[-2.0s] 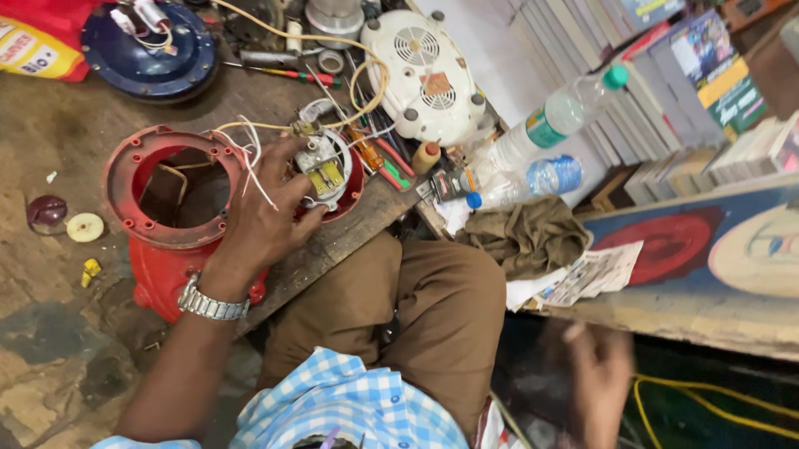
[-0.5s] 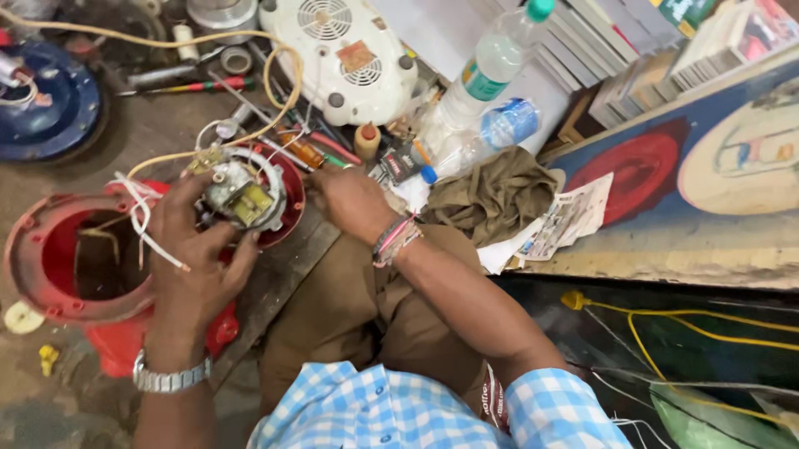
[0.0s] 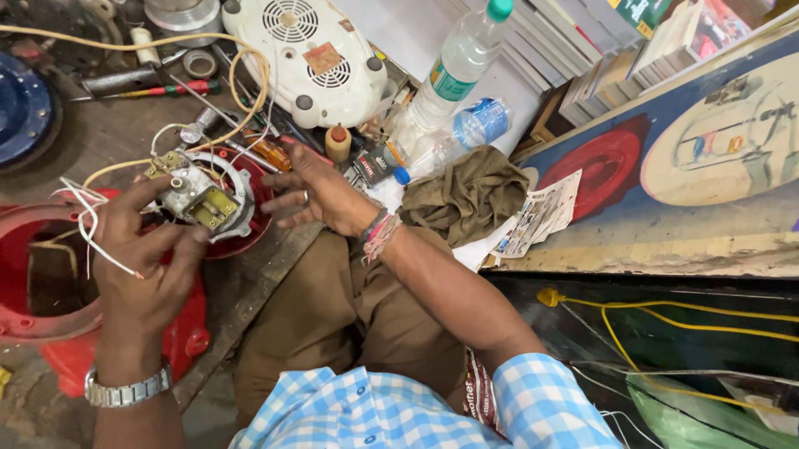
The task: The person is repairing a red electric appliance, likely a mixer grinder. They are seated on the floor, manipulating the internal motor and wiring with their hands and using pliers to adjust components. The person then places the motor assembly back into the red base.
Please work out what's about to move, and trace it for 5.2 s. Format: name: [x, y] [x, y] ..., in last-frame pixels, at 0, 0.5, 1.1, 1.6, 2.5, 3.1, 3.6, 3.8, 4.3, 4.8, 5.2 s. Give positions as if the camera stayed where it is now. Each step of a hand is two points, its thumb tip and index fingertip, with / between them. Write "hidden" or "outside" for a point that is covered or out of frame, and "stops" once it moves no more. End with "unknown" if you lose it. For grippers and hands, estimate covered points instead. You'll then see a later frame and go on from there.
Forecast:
white oval vented appliance base: [307, 50] [307, 50] [307, 50] [307, 50] [307, 50] [307, 50] [305, 49] [306, 48] [316, 40] stops
left hand: [207, 230]/[196, 231] [186, 227]/[178, 238] [184, 230]/[176, 243] [202, 243]/[194, 228] outside [105, 224]/[60, 213] [99, 230]/[64, 218] [104, 233]/[65, 226] [104, 231]/[70, 225] [103, 234]/[73, 227] [104, 226]/[69, 221]
right hand: [299, 146]/[283, 142] [305, 144]/[286, 141] [504, 120]/[423, 60] [418, 100]/[339, 94] [341, 136]/[329, 151] [308, 178]/[315, 169] [355, 135]/[342, 83] [356, 123]/[332, 82] [378, 104]/[367, 79] [293, 167]/[271, 142] [244, 105]/[234, 74]

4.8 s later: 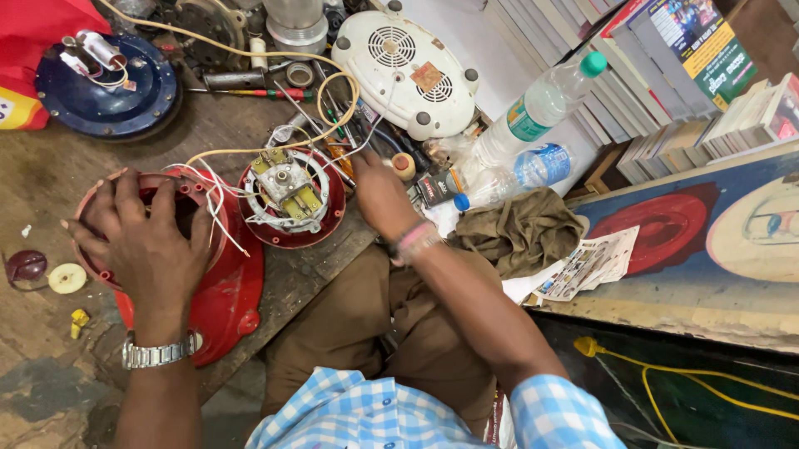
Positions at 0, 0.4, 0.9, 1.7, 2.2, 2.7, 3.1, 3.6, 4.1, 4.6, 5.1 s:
blue-handled pliers: hidden hidden hidden hidden hidden [355, 75] [405, 231] [363, 259] [336, 223] [337, 258] [401, 242]
left hand: [198, 212]/[176, 202] [201, 205]/[175, 196] [206, 206]/[175, 182] [205, 207]/[171, 186] [66, 256]/[93, 215] [187, 217]/[174, 205] [337, 312]/[323, 273] [332, 288]/[344, 286] [307, 255]/[324, 253] [288, 280]/[297, 269] [364, 263]/[377, 262]
right hand: [365, 181]/[351, 155] [332, 118]/[330, 91] [327, 85]/[331, 48] [346, 105]/[351, 96] [364, 124]/[368, 118] [367, 85]/[375, 82] [418, 226]/[415, 204] [381, 286]/[370, 226] [369, 264]/[363, 255] [369, 289]/[364, 283] [481, 241]/[428, 197]

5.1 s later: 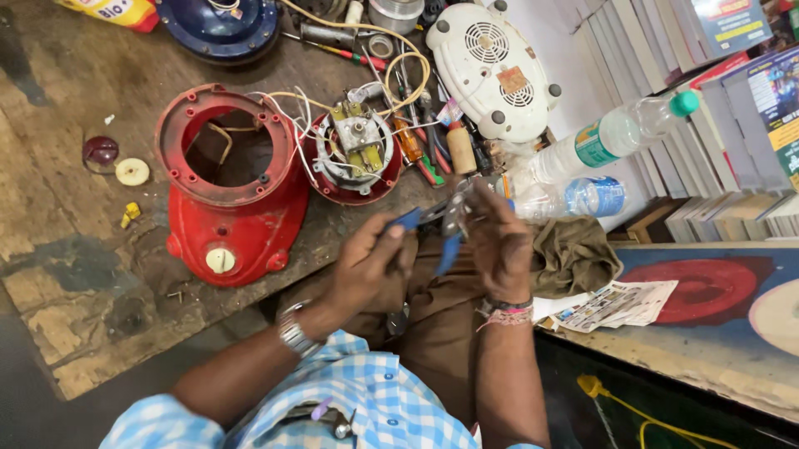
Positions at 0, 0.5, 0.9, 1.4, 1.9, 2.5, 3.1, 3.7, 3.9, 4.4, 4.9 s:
metal motor assembly with wires: [355, 145] [355, 145] [356, 138] [358, 140] [376, 147] [394, 155] [394, 161] [394, 165] [393, 165] [400, 165] [392, 166]
blue-handled pliers: [443, 222] [472, 206] [441, 178] [425, 167] [454, 162] [463, 163] [462, 172] [465, 178] [464, 182] [466, 175] [451, 215]
left hand: [401, 233]/[413, 236] [385, 182]/[373, 160] [354, 169]/[343, 136] [375, 176]/[354, 130] [407, 176]/[380, 140] [425, 182]/[408, 152] [423, 196]/[409, 171] [424, 197]/[409, 173] [423, 197]/[409, 175] [426, 201]/[414, 174] [421, 197]/[405, 171]
right hand: [523, 241]/[481, 187] [461, 214]/[460, 177] [454, 196]/[437, 157] [454, 176]/[438, 138] [480, 187]/[456, 136] [475, 187]/[456, 145] [474, 199]/[456, 159] [470, 203]/[458, 165] [469, 202]/[459, 166] [482, 196]/[469, 155] [466, 238]/[455, 206]

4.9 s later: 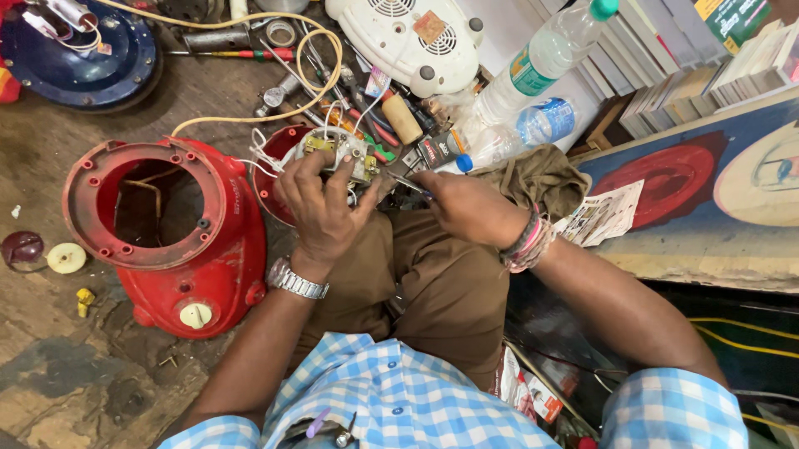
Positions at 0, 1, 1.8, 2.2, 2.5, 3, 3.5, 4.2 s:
metal motor assembly with wires: [335, 160] [342, 166] [341, 157] [309, 153] [311, 168] [311, 174] [327, 171] [333, 167]
blue-handled pliers: [412, 186] [412, 190] [410, 173] [403, 189] [397, 188] [389, 165] [399, 156] [404, 152]
left hand: [375, 180]/[349, 160] [388, 190]/[365, 175] [379, 190]/[355, 164] [329, 179]/[293, 146] [328, 196]/[294, 169] [341, 205]/[306, 181] [366, 192]/[332, 174] [378, 191]/[350, 171]
right hand: [434, 203]/[413, 176] [433, 218]/[415, 190] [442, 197]/[416, 156] [408, 204]/[390, 183] [413, 200]/[376, 163] [412, 185]/[380, 148] [417, 176]/[397, 136] [421, 177]/[397, 136]

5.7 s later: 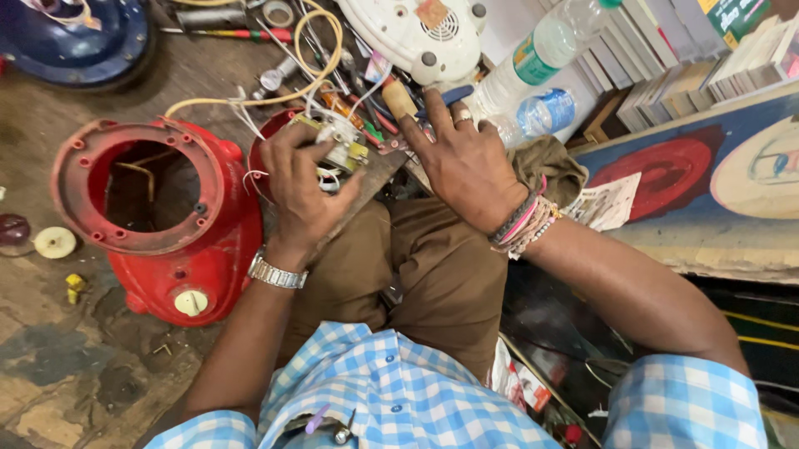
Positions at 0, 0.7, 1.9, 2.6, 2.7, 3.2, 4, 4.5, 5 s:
metal motor assembly with wires: [328, 146] [302, 141] [305, 134] [301, 133] [303, 134] stops
blue-handled pliers: [412, 130] [478, 99] [369, 90] stops
left hand: [359, 172]/[326, 144] [306, 173]/[276, 130] [319, 153]/[280, 117] [314, 180]/[306, 170] [312, 179]/[301, 174] [315, 169]/[303, 160] [305, 164]/[294, 156] [308, 160]/[297, 154] [304, 164]/[300, 155]
right hand: [432, 151]/[407, 113] [499, 74]/[466, 69] [346, 172]/[351, 156] [344, 176]/[344, 165] [344, 169]/[344, 160] [335, 153]/[341, 145] [323, 148]/[326, 141] [333, 152]/[339, 144] [342, 158]/[339, 134]

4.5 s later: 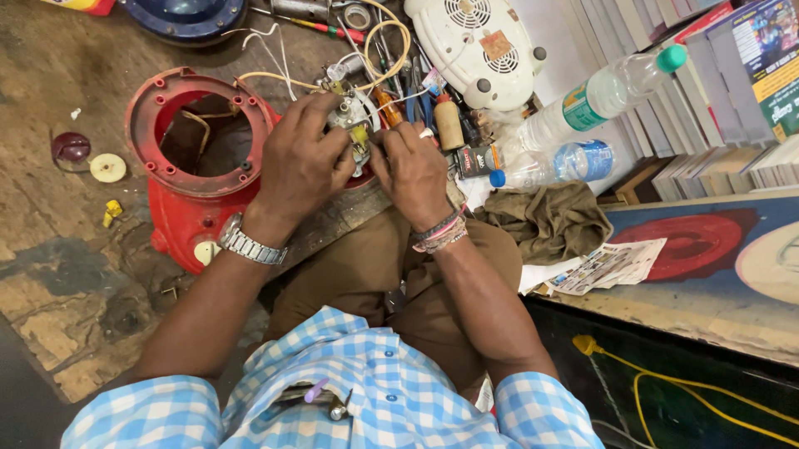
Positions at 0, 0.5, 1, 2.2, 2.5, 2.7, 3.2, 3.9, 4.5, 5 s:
right hand: [372, 147]/[379, 140] [379, 153]/[382, 129] [376, 144]/[382, 136] [385, 144]/[391, 143] [384, 147]/[388, 139] [377, 148]/[384, 139] [371, 145]/[386, 146] [370, 136]/[369, 127] [372, 140]/[367, 129] [356, 136]/[364, 126]

